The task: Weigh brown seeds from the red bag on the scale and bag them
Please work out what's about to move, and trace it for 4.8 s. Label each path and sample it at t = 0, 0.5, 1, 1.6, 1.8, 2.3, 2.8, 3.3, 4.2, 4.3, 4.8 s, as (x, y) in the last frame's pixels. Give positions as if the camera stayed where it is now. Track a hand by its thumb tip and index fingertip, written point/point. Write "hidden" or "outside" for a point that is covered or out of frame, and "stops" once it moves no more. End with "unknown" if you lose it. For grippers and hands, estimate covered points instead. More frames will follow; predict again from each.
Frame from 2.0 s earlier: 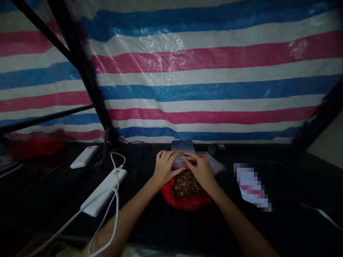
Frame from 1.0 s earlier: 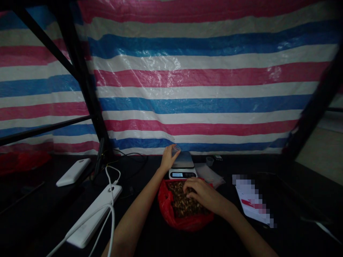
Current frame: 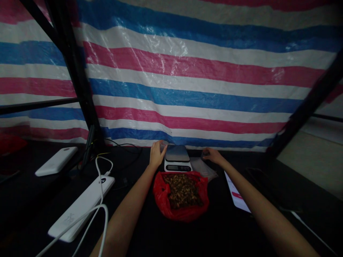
small clear zip bag: (163, 146) (164, 147) (166, 149) (167, 149) (167, 149) (167, 147) (178, 143) (181, 144) (178, 144) (178, 145) (179, 150)
small clear plastic cup: (205, 153) (205, 159) (188, 179) (177, 185) (174, 184) (180, 178) (188, 144) (187, 140) (184, 140) (185, 144) (194, 174)
left hand: (167, 146)/(164, 142) (167, 146)/(165, 143) (169, 148)/(167, 145) (170, 148)/(167, 145) (170, 149)/(168, 145) (171, 148)/(167, 142) (182, 147)/(180, 139) (186, 148)/(184, 140) (183, 149)/(180, 138) (181, 150)/(177, 138) (179, 152)/(178, 140)
right hand: (205, 155)/(203, 152) (200, 164)/(201, 152) (192, 181)/(183, 178) (180, 189)/(171, 180) (177, 189)/(167, 181) (180, 184)/(176, 174) (190, 148)/(188, 141) (191, 142)/(187, 137) (190, 139)/(185, 136) (189, 146)/(186, 140) (198, 177)/(191, 171)

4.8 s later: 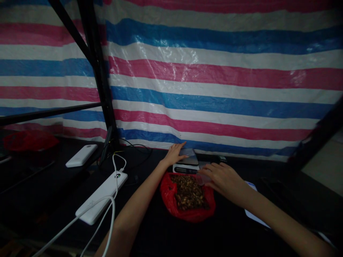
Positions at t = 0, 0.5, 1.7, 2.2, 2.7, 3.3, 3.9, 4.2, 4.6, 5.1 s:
small clear plastic cup: (202, 178) hidden (195, 187) (187, 187) (188, 186) (198, 156) (209, 153) (210, 152) (207, 152) (198, 156)
red plastic bag of brown seeds: (188, 196) (188, 196) (187, 198) (186, 198) (187, 197) (191, 203) stops
left hand: (188, 156)/(186, 143) (179, 175)/(178, 173) (176, 169)/(177, 173) (177, 169)/(177, 173) (174, 167)/(176, 170) (185, 184)/(188, 186) (189, 158)/(188, 148) (197, 159)/(196, 151) (194, 161)/(193, 152) (185, 166)/(180, 155)
right hand: (206, 180)/(199, 174) (205, 181)/(200, 181) (199, 194)/(193, 188) (191, 197)/(183, 186) (190, 192)/(184, 180) (197, 159)/(198, 153) (207, 155)/(207, 148) (208, 155)/(209, 148) (206, 156)/(206, 149) (198, 160)/(196, 151)

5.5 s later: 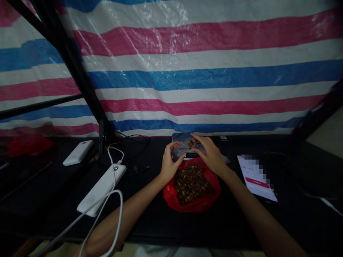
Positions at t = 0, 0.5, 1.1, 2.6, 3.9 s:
small clear zip bag: (180, 148) (179, 149) (179, 151) (184, 138) (184, 138)
small clear plastic cup: (192, 143) (189, 146) (187, 148) (193, 169) (184, 174)
red plastic bag of brown seeds: (192, 185) (192, 185) (192, 185) (192, 185) (191, 192)
left hand: (185, 155)/(178, 143) (185, 155)/(180, 145) (187, 157)/(179, 144) (176, 166)/(176, 169) (177, 167)/(181, 171)
right hand: (193, 148)/(191, 136) (193, 150)/(188, 140) (195, 152)/(186, 146) (197, 168)/(188, 164) (188, 183)/(180, 176)

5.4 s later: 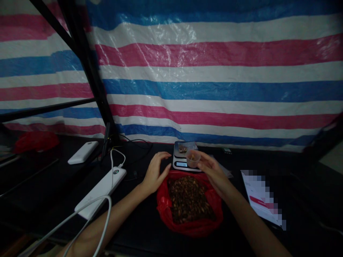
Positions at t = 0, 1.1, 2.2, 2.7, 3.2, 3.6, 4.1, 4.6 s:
small clear plastic cup: (193, 158) (203, 150) (215, 144) (207, 146) (191, 174) (194, 189) (183, 193) (180, 192)
left hand: (170, 165)/(171, 156) (188, 154)/(186, 143) (192, 148)/(191, 138) (192, 146)/(192, 137) (178, 170)/(181, 168) (182, 176)/(179, 183) (179, 167)/(175, 180) (176, 152)/(177, 155)
right hand: (196, 162)/(191, 151) (205, 151)/(205, 144) (217, 147)/(215, 141) (211, 149)/(212, 143) (195, 178)/(189, 169) (196, 194)/(188, 186) (185, 199)/(179, 191) (185, 200)/(177, 186)

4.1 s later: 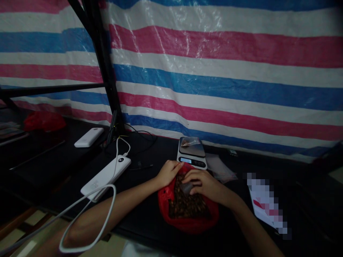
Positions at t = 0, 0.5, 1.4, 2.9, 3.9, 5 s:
small clear zip bag: (190, 143) (190, 143) (177, 141) (170, 150) (187, 138) (201, 143)
small clear plastic cup: (187, 188) (184, 187) (208, 153) (210, 163) (211, 153) (210, 139)
left hand: (184, 162)/(179, 174) (183, 147)/(183, 150) (181, 138)/(181, 131) (177, 148)/(172, 140) (196, 148)/(191, 133) (207, 152)/(205, 137)
right hand: (189, 194)/(184, 185) (190, 195)/(182, 180) (217, 155)/(211, 146) (205, 169)/(210, 167) (210, 158)/(212, 149) (216, 141)/(213, 136)

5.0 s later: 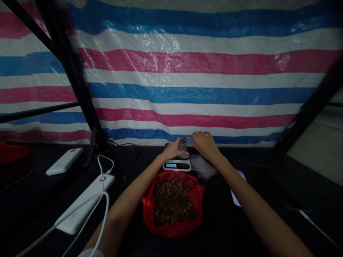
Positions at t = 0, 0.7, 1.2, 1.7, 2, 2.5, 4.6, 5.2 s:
small clear zip bag: (182, 146) (177, 153) stops
small clear plastic cup: (190, 141) (217, 160) stops
black smartphone with charging cable: (279, 188) (279, 188) (272, 180) (269, 180) (271, 194) (269, 193) (227, 216) (230, 218)
left hand: (189, 154)/(185, 141) (170, 150)/(169, 140) (161, 159)/(162, 154) (162, 161)/(162, 157) (160, 161)/(161, 158) (161, 162)/(161, 158) outside/(221, 214) outside/(225, 215)
right hand: (194, 143)/(191, 139) (227, 159)/(227, 153) (262, 179)/(280, 176) (262, 180)/(278, 178) (271, 195)/(282, 189) (265, 200)/(278, 190) (231, 201)/(226, 210) (233, 203)/(227, 210)

